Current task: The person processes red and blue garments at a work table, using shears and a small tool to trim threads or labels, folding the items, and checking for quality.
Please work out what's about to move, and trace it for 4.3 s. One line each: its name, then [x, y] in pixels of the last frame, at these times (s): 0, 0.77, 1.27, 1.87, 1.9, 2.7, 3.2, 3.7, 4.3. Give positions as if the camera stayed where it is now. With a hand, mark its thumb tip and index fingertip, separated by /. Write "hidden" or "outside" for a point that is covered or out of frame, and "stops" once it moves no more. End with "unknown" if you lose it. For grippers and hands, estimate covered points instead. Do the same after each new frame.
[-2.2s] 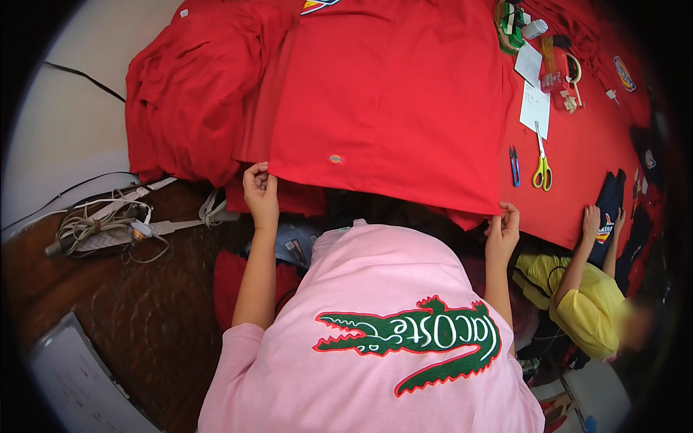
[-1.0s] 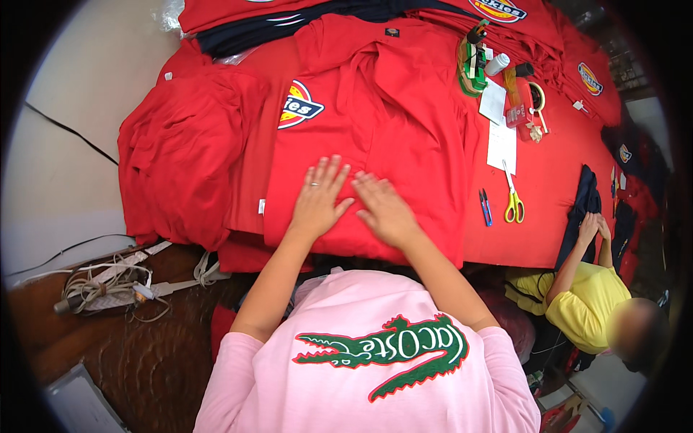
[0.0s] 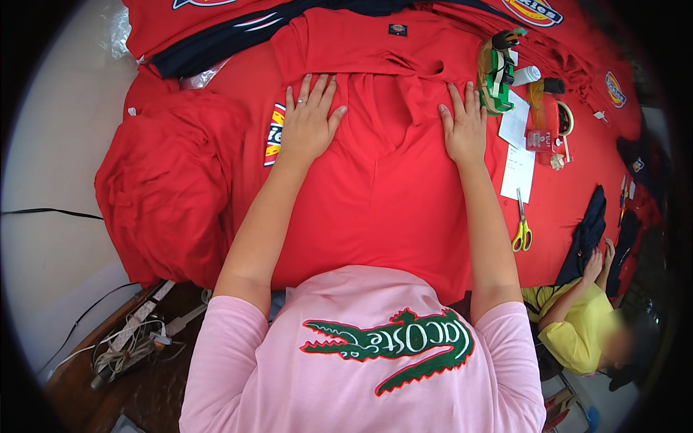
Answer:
red sleeveless shirt: [374, 184] [374, 184] [374, 184] [366, 202] [371, 211] [454, 382] [427, 375] [375, 193] [373, 187]
left hand: [345, 107]/[332, 80] [348, 181]/[332, 145] [293, 224]/[270, 203] [288, 288]/[284, 288] [290, 292]/[286, 291] outside outside [294, 302]/[296, 292] [327, 212]/[305, 179]
right hand: [441, 107]/[453, 84] [413, 203]/[425, 173] [444, 234]/[460, 212] [419, 277]/[426, 254] [406, 284]/[405, 262] [629, 372]/[642, 344] [606, 348]/[611, 341] [481, 263]/[479, 257] [424, 229]/[434, 202]

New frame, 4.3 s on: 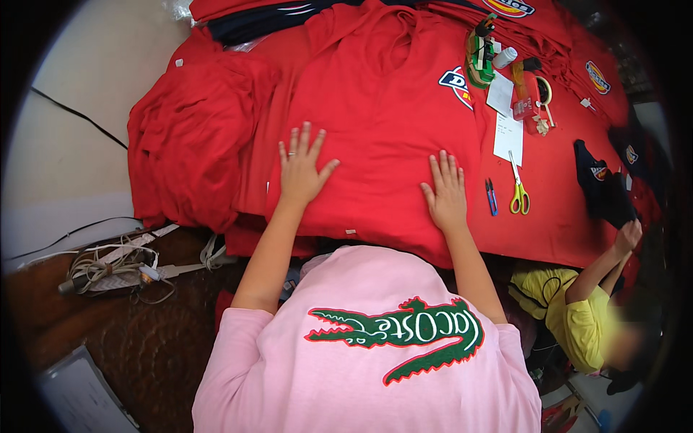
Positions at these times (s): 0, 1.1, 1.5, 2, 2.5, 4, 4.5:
red sleeveless shirt: [379, 141] [369, 135] [344, 345] [326, 374] [302, 347] [263, 243] [263, 243]
red sleeveless shirt: [368, 25] [368, 25] [368, 25] [368, 25] [368, 25] [368, 25] [387, 126]
left hand: [337, 161]/[320, 129] [227, 134]/[229, 121] [200, 425]/outside [268, 350]/[267, 338] [280, 351]/[277, 344] [334, 255]/[334, 248] [298, 147]/[289, 148]
right hand: [425, 183]/[434, 156] [524, 148]/[520, 136] [576, 185]/[572, 154] [306, 350]/[267, 353] [326, 288]/[323, 280] [454, 234]/[461, 224] [477, 195]/[477, 198]

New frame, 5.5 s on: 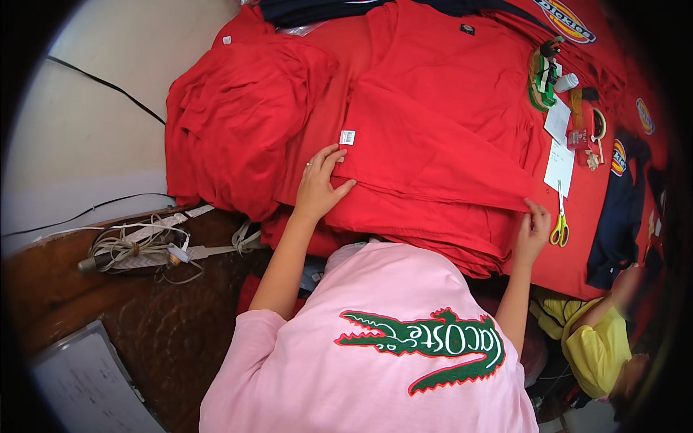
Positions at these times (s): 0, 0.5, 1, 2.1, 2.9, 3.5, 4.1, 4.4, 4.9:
red sleeveless shirt: [439, 124] [440, 125] [461, 117] [447, 184] [430, 226] [380, 351] [388, 398] [349, 328] [335, 303]
left hand: [350, 181]/[343, 154] [347, 192]/[334, 167] [375, 82]/[361, 84] [335, 241]/[353, 236] [307, 255]/[323, 240] [279, 377]/[254, 364] outside [297, 358]/[297, 347] [285, 334]/[282, 327]
right hand: [529, 216]/[528, 202] [525, 233]/[527, 217] [542, 141]/[545, 138] [492, 226]/[497, 223] [528, 196]/[522, 194] [612, 180]/[612, 171] [445, 318]/[432, 305] [357, 363]/[339, 341] [344, 276]/[325, 273]

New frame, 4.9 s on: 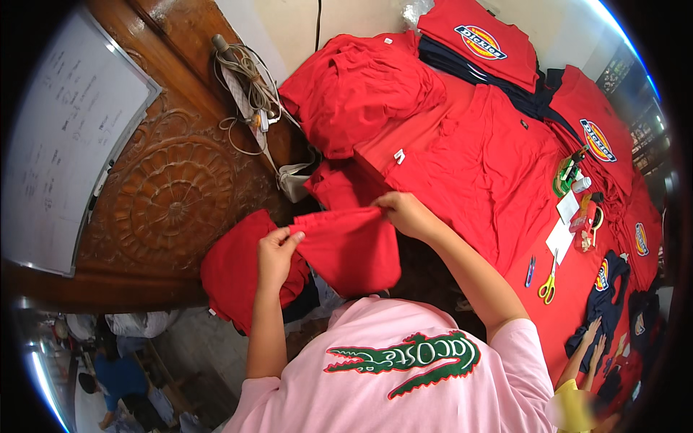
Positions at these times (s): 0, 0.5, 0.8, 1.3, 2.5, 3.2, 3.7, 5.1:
red sleeveless shirt: [352, 249] [346, 196] stops
red sleeveless shirt: [476, 179] [476, 179] [476, 179] [476, 179] [538, 93] [485, 183] [490, 172] [489, 167]
left hand: [302, 235]/[301, 231] [340, 265]/[339, 253] [354, 224]/[357, 206] [363, 204]/[358, 187] [446, 13]/[463, 2] [388, 166]/[404, 160] [399, 135]/[403, 135] [441, 167]/[445, 157]
right hand: [387, 214]/[373, 205] [411, 212]/[398, 206] [446, 271]/[438, 266] [487, 299]/[490, 289] [655, 168]/[658, 162] [498, 281]/[504, 272] [531, 261]/[530, 257] [479, 197]/[488, 189]

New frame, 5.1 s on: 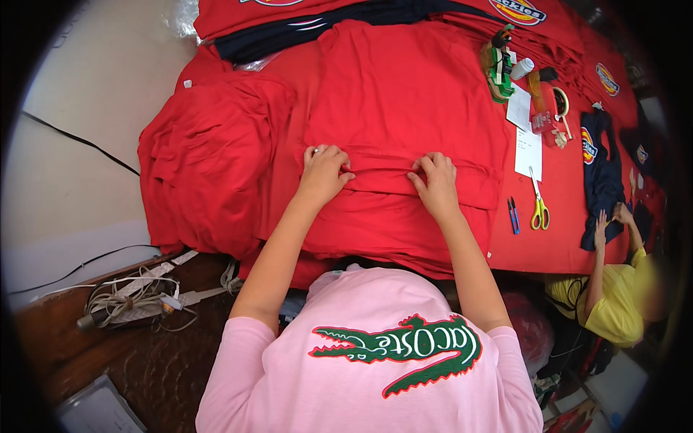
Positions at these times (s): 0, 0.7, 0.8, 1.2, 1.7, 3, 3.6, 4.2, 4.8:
red sleeveless shirt: [401, 119] [426, 123] [435, 118] [426, 107] [434, 112] [431, 113] [428, 112] [431, 114] [420, 128]
yellow-handled scissors: [538, 206] [534, 213] [531, 215] [486, 244] [480, 266] [470, 249] [470, 248] [495, 234] [537, 207]
left hand: [349, 177]/[345, 163] [399, 235]/[430, 211] [431, 238]/[458, 191] [458, 207]/[462, 164] [464, 212]/[477, 195] [466, 218]/[473, 171] [467, 229]/[470, 176] [462, 228]/[467, 177] [409, 246]/[414, 227]
right hand: [413, 177]/[418, 161] [532, 227]/[540, 228] [528, 230]/[536, 231] [482, 260]/[480, 257] [469, 290]/[481, 287] [459, 276]/[473, 274] [460, 274]/[470, 275] [487, 254]/[490, 258] [522, 215]/[531, 212]

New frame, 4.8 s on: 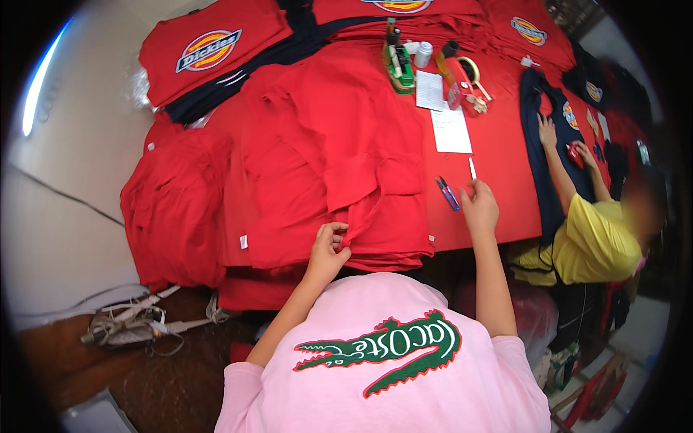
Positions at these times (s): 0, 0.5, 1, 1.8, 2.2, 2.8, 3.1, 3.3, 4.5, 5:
red sleeveless shirt: [346, 141] [329, 164] [357, 226] [344, 202] [332, 199] [337, 197] stops
yellow-handled scissors: [474, 179] [476, 198] stops
blue thread snips: [447, 194] [447, 194] [447, 194] [447, 194] [447, 194] [443, 188] [398, 198] [356, 220] [354, 218] [353, 228]
left hand: [347, 248]/[348, 229] [334, 272]/[337, 271] [314, 344]/[312, 339] [330, 234]/[318, 235] [325, 234]/[316, 235] [326, 233]/[324, 234] [338, 231]/[327, 227] [341, 233]/[329, 228] [340, 233]/[326, 224] [332, 229]/[325, 222]
right hand: [458, 191]/[469, 186] [400, 153]/[387, 135] [439, 285]/[431, 277] [347, 211]/[356, 216] [354, 204]/[361, 214] [442, 194]/[448, 178] [401, 200]/[396, 191] [356, 228]/[356, 214] [353, 225]/[360, 215] [347, 234]/[355, 225]

